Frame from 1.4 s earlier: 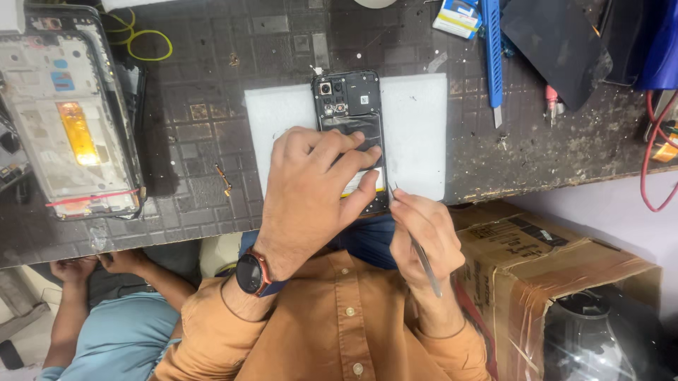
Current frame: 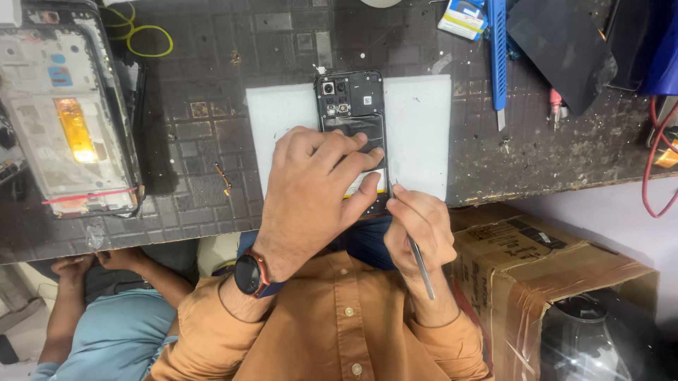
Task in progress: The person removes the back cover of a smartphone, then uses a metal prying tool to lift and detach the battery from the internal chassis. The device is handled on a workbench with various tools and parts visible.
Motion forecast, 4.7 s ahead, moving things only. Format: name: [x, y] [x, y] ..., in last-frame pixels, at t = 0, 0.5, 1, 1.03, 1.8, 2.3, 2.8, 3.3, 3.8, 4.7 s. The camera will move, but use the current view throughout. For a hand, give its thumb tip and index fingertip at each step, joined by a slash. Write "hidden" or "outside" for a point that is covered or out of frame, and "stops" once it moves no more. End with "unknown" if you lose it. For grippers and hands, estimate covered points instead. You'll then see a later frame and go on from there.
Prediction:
metal tweezers: [414, 247] [456, 241] [405, 172] [405, 171] [396, 150] [481, 147] [484, 186] [458, 205] [411, 316] [406, 261]
left hand: [374, 177]/[373, 156] [374, 178]/[372, 157] [372, 179]/[367, 160] [372, 179]/[368, 159] [373, 180]/[372, 156] [371, 178]/[371, 156] [373, 179]/[373, 157] [376, 188]/[375, 164] [338, 309]/[338, 292] [356, 199]/[354, 176]
right hand: [405, 195]/[396, 198] [416, 201]/[419, 203] [392, 177]/[397, 172] [391, 177]/[398, 171] [393, 172]/[402, 170] [468, 158]/[448, 175] [449, 183]/[456, 170] [428, 200]/[442, 188] [396, 291]/[396, 289] [387, 233]/[394, 235]

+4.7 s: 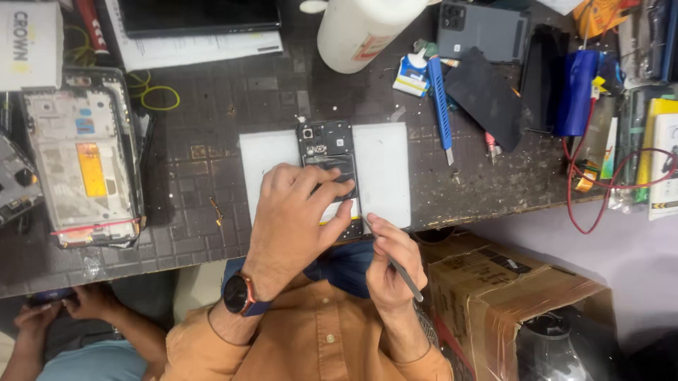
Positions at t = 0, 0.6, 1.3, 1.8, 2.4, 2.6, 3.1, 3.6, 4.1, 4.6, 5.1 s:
metal tweezers: [394, 260] [397, 252] [385, 256] [392, 256] [404, 250] [400, 251] [385, 250] [423, 210] [424, 211] [420, 205] [416, 208]
left hand: [348, 204]/[346, 183] [349, 198]/[346, 181] [351, 199]/[350, 182] [351, 198]/[349, 179] [351, 197]/[349, 178] [350, 198]/[349, 179] [349, 198]/[348, 179] [349, 197]/[347, 181] [354, 204]/[346, 177] [353, 205]/[342, 197] [345, 199]/[337, 193]
right hand: [376, 236]/[383, 237] [380, 227]/[386, 226] [380, 215]/[375, 221] [380, 216]/[378, 222] [382, 212]/[385, 217] [378, 215]/[381, 219] [379, 208]/[372, 212] [401, 216]/[395, 213] [396, 204]/[386, 192] [395, 206]/[391, 196] [392, 198]/[407, 193]

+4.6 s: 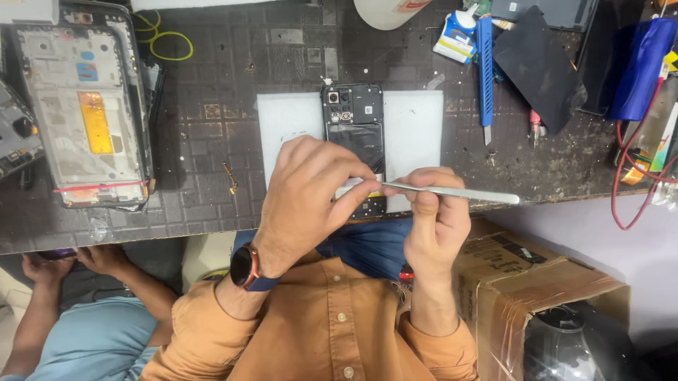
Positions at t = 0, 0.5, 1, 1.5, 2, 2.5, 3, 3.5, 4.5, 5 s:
metal tweezers: [449, 192] [441, 194] [421, 200] [440, 207] [452, 207] [427, 206] [408, 217] [407, 214] [410, 211] [412, 212]
left hand: [375, 186]/[365, 176] [367, 179]/[360, 172] [369, 178]/[368, 151] [374, 182]/[371, 169] [361, 178]/[355, 167] [327, 165]/[320, 135] [366, 174]/[369, 144] stops
right hand: [421, 190]/[417, 179] [416, 181]/[433, 177] [403, 183]/[416, 179] [411, 200]/[430, 191] [421, 196]/[439, 189] [407, 184]/[418, 183] [395, 181]/[398, 181] [391, 178]/[395, 176] stops

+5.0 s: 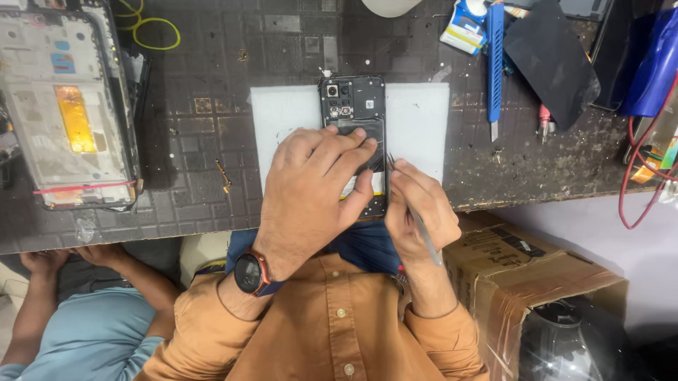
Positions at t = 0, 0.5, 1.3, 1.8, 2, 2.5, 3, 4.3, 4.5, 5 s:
metal tweezers: [414, 213] [457, 196] [419, 209] [441, 199] [436, 200] [416, 205] [469, 185] [431, 198] [427, 198] [407, 213]
right hand: [394, 171]/[399, 172] [420, 175]/[429, 167] [396, 166]/[402, 167] [403, 168]/[412, 167] [399, 164]/[408, 165] [391, 160]/[399, 162] [432, 167]/[435, 154] [407, 175]/[422, 175] [404, 172]/[418, 171] [396, 170]/[398, 175]

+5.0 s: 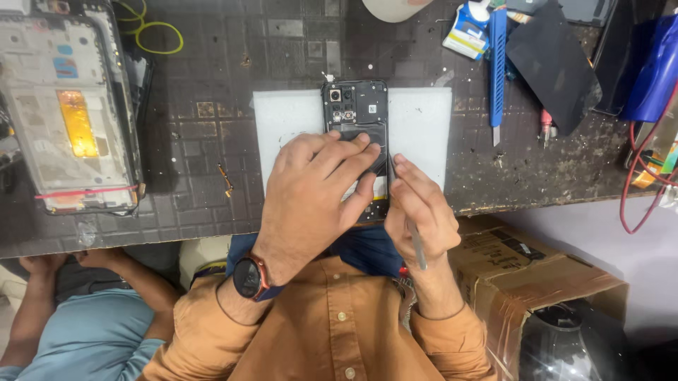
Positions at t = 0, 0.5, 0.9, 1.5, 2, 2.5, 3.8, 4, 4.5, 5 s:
metal tweezers: [409, 216] [449, 215] [459, 180] [450, 196] [429, 203] [409, 215] [432, 185] [453, 142] [456, 101] [429, 74]
left hand: [369, 176]/[375, 145] [368, 178]/[374, 146] [378, 186]/[378, 160] [340, 167]/[342, 158] [361, 172]/[351, 125] [366, 172]/[360, 129] [364, 173]/[357, 129] [362, 173]/[358, 129] [364, 173]/[357, 129] [371, 176]/[356, 131]
right hand: [398, 173]/[400, 177] [417, 185]/[431, 183] [426, 177]/[432, 170] [420, 170]/[428, 165] [405, 174]/[415, 173] [394, 173]/[399, 176] [404, 159]/[407, 155] [433, 138]/[424, 134] [418, 108]/[416, 108] [403, 111]/[401, 117]

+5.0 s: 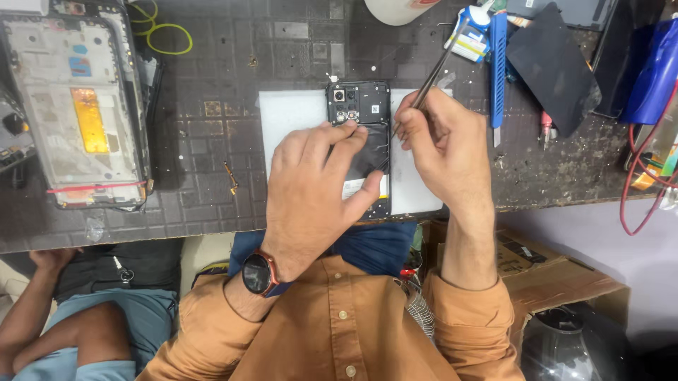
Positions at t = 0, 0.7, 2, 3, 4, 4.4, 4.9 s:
metal tweezers: [431, 76] [404, 109] [477, 134] [425, 169] [413, 167] [399, 124] [405, 99]
right hand: [407, 112]/[404, 118] [397, 131]/[405, 130] [465, 139]/[460, 135] [401, 140]/[415, 149] [393, 131]/[408, 140] [413, 125]/[414, 109] [398, 106]/[406, 102]

